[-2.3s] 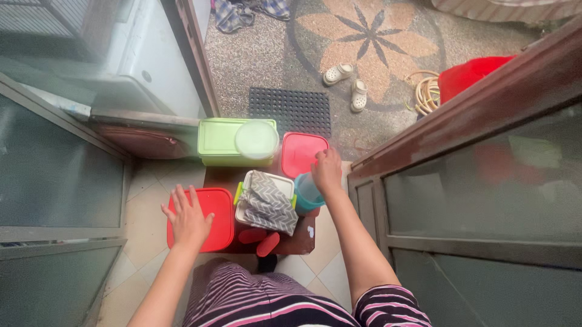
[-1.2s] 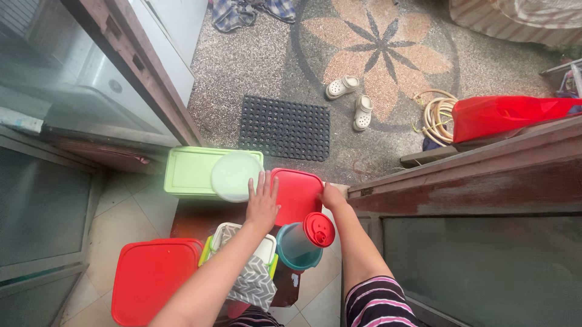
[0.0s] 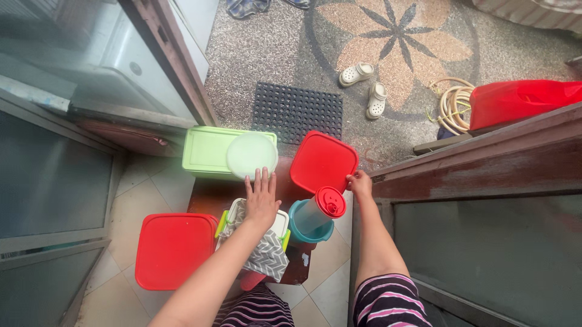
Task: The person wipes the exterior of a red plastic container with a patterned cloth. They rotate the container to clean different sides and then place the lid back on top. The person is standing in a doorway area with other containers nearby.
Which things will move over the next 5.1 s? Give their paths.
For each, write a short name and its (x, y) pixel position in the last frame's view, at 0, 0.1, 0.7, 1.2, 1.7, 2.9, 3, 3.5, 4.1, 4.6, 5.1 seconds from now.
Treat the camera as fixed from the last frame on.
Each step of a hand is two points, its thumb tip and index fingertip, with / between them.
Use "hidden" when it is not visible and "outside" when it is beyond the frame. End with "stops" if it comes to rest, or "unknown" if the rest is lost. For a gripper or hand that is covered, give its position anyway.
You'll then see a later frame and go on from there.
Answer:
clear square container with red lid: (324, 163) (331, 158) (286, 125) (167, 164) (197, 198) (186, 231) (186, 231) (185, 223) (188, 225) (185, 221) (186, 217)
grey and white patterned cloth: (262, 249) (262, 249) (262, 249) (262, 249) (262, 249) (247, 210) (245, 211) (153, 244) (102, 235) (96, 269) (109, 239)
left hand: (279, 202)/(271, 172) (278, 201)/(270, 171) (217, 168)/(183, 145) (115, 165)/(121, 156) (162, 192)/(169, 192) (139, 235)/(120, 223) (137, 234)/(123, 224) (138, 224)/(143, 216) (125, 225)/(143, 219) (125, 228)/(136, 219) (135, 222)/(144, 215)
right hand: (345, 172)/(349, 170) (353, 166)/(356, 164) (335, 126)/(334, 126) (230, 141)/(230, 141) (244, 178)/(244, 178) (268, 212)/(264, 193) (265, 212)/(263, 193) (199, 207)/(193, 175) (151, 233)/(135, 210) (162, 268)/(136, 254) (147, 234)/(139, 210)

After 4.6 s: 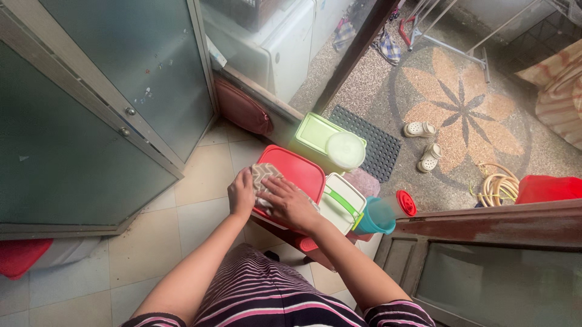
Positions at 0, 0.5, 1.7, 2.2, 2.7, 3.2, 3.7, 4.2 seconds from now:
grey and white patterned cloth: (267, 183) (286, 170) (302, 164) (290, 179) (320, 193) (312, 168) (292, 182) (306, 204)
right hand: (270, 212)/(259, 192) (267, 182)/(270, 161) (285, 173)/(287, 156) (266, 186)/(264, 170) (289, 208)/(287, 187) (280, 170)/(285, 154) (266, 196)/(262, 179) (277, 212)/(274, 196)

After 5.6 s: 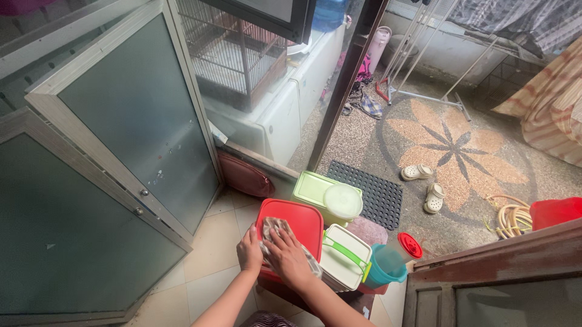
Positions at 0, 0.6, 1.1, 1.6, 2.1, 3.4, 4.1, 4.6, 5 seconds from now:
grey and white patterned cloth: (279, 238) (303, 235) (286, 214) (274, 229) (290, 248) (277, 215) (277, 239) (291, 236) (302, 218)
right hand: (270, 258)/(266, 241) (294, 248)/(299, 229) (271, 223)/(277, 207) (264, 246)/(260, 228) (283, 267)/(278, 250) (266, 232)/(263, 213) (271, 261)/(265, 242) (287, 253)/(283, 234) (290, 231)/(295, 214)

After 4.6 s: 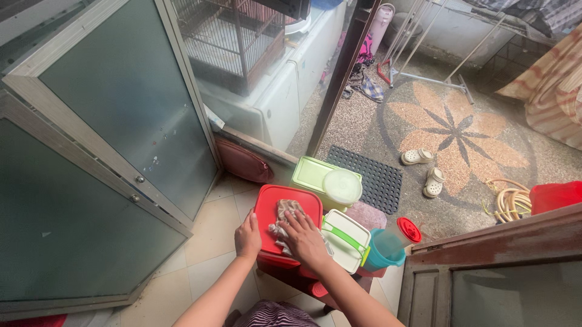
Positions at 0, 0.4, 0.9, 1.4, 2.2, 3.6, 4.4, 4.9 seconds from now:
grey and white patterned cloth: (289, 223) (300, 205) (280, 198) (273, 216) (295, 221) (273, 215) (296, 216) (296, 200)
right hand: (285, 240)/(281, 221) (288, 218)/(293, 201) (268, 210)/(270, 193) (262, 232)/(258, 216) (288, 234)/(288, 218) (264, 235)/(259, 217) (289, 231)/(290, 214) (284, 209)/(287, 195)

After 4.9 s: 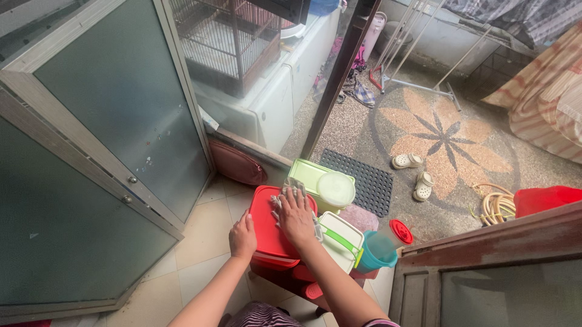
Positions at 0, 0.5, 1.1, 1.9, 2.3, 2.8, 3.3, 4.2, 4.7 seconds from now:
grey and white patterned cloth: (292, 201) (314, 199) (317, 220) (307, 257) (304, 267) (266, 212) (277, 195) (273, 211) (278, 193)
left hand: (249, 216)/(249, 210) (248, 214)/(249, 212) (250, 189)/(251, 201) (246, 215)/(244, 220) (239, 220)/(241, 216) (241, 218)/(239, 218) (242, 221)/(241, 220) (255, 216)/(251, 208) (256, 219)/(251, 207)
right hand: (280, 210)/(283, 195) (312, 196)/(320, 189) (320, 204)/(321, 202) (310, 249)/(313, 239) (306, 261)/(306, 250) (262, 228)/(259, 210) (266, 207)/(270, 190) (266, 231)/(262, 215) (268, 203)/(269, 189)

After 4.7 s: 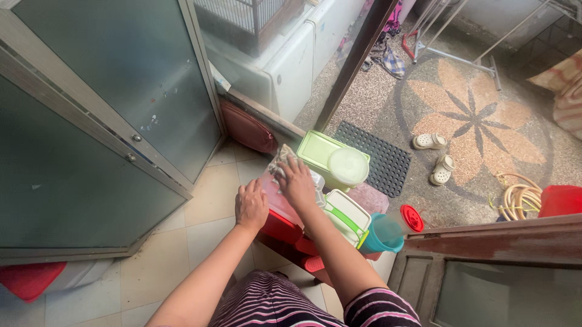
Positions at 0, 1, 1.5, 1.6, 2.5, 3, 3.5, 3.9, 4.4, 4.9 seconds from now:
grey and white patterned cloth: (289, 167) (284, 195) (305, 169) (305, 169) (282, 191) (286, 168) (287, 163) (289, 174) (284, 191) (303, 168)
left hand: (264, 192)/(260, 180) (266, 189)/(259, 179) (265, 192)/(259, 179) (265, 192)/(259, 179) (267, 191)/(260, 181) (266, 193)/(260, 180) (269, 193)/(259, 181) (274, 191)/(247, 172) (271, 190)/(258, 179) (268, 192)/(258, 180)
right hand: (277, 177)/(280, 162) (287, 212)/(278, 197) (293, 174)/(294, 160) (293, 173)/(295, 158) (282, 210)/(274, 195) (271, 178)/(269, 164) (272, 167)/(272, 155) (270, 188)/(266, 173) (281, 208)/(275, 193) (290, 169)/(292, 159)

